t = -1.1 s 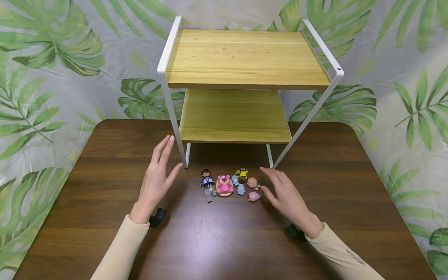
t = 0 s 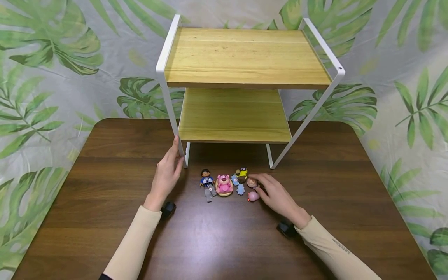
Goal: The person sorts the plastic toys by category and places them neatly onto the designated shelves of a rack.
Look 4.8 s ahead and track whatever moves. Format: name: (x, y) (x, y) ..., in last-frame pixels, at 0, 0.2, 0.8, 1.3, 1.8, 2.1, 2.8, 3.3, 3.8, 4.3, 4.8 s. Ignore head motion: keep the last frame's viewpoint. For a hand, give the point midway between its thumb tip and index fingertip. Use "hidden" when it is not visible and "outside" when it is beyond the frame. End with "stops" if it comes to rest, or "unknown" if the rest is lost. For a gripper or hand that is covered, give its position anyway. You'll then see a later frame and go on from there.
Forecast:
small tan doll figurine: (252, 183) (252, 183) (255, 183) (252, 178) (242, 166) (240, 160) (227, 148) (220, 143) (211, 137) (201, 133) (192, 128)
right hand: (255, 181) (254, 181) (256, 183) (253, 178) (243, 166) (240, 160) (229, 149) (221, 143) (212, 137) (202, 132) (194, 128)

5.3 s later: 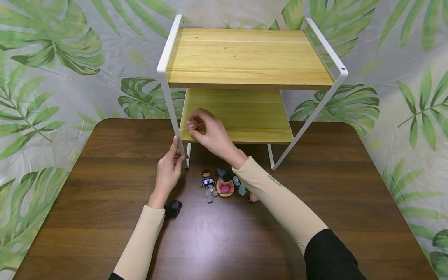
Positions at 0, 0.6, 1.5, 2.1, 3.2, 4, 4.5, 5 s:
right hand: (193, 126) (196, 124) (217, 132) (233, 139) (251, 161) (248, 171) (245, 171) (244, 174)

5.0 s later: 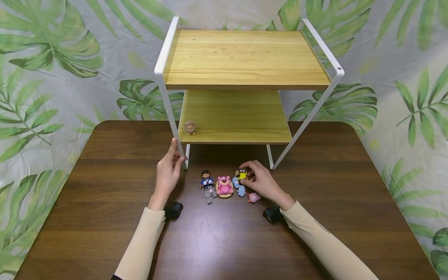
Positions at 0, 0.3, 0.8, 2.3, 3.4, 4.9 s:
yellow minion toy: (242, 174) (242, 175) (243, 173) (235, 159) (226, 151) (214, 134)
right hand: (243, 174) (243, 175) (245, 173) (236, 157) (227, 148) (216, 131)

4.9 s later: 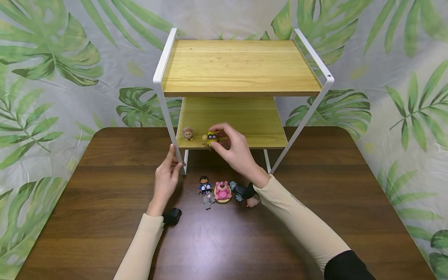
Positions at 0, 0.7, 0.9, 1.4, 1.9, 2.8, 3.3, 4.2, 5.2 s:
yellow minion toy: (211, 139) (208, 134) stops
right hand: (213, 137) (210, 130) (209, 129) (207, 128) (207, 128) (227, 141) (235, 151) (242, 167) (238, 181)

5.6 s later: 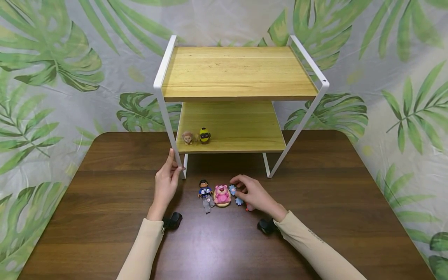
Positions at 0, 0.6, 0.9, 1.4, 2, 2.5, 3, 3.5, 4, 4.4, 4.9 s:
small light blue toy: (232, 190) (233, 190) (233, 190) (235, 187) (234, 181) (231, 176) (228, 172) (228, 164) (226, 155) (228, 146) (226, 141)
right hand: (235, 187) (234, 189) (234, 189) (236, 186) (234, 181) (231, 176) (229, 171) (229, 163) (228, 154) (229, 146) (227, 139)

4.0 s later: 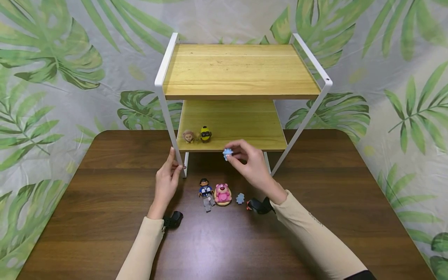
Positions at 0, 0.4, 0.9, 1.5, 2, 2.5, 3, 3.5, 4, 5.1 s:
small light blue toy: (227, 154) (229, 145) (227, 139) (225, 136) stops
right hand: (229, 153) (230, 145) (228, 138) (227, 135) (226, 136) (233, 137) (239, 149) (238, 163) (233, 176) (226, 193)

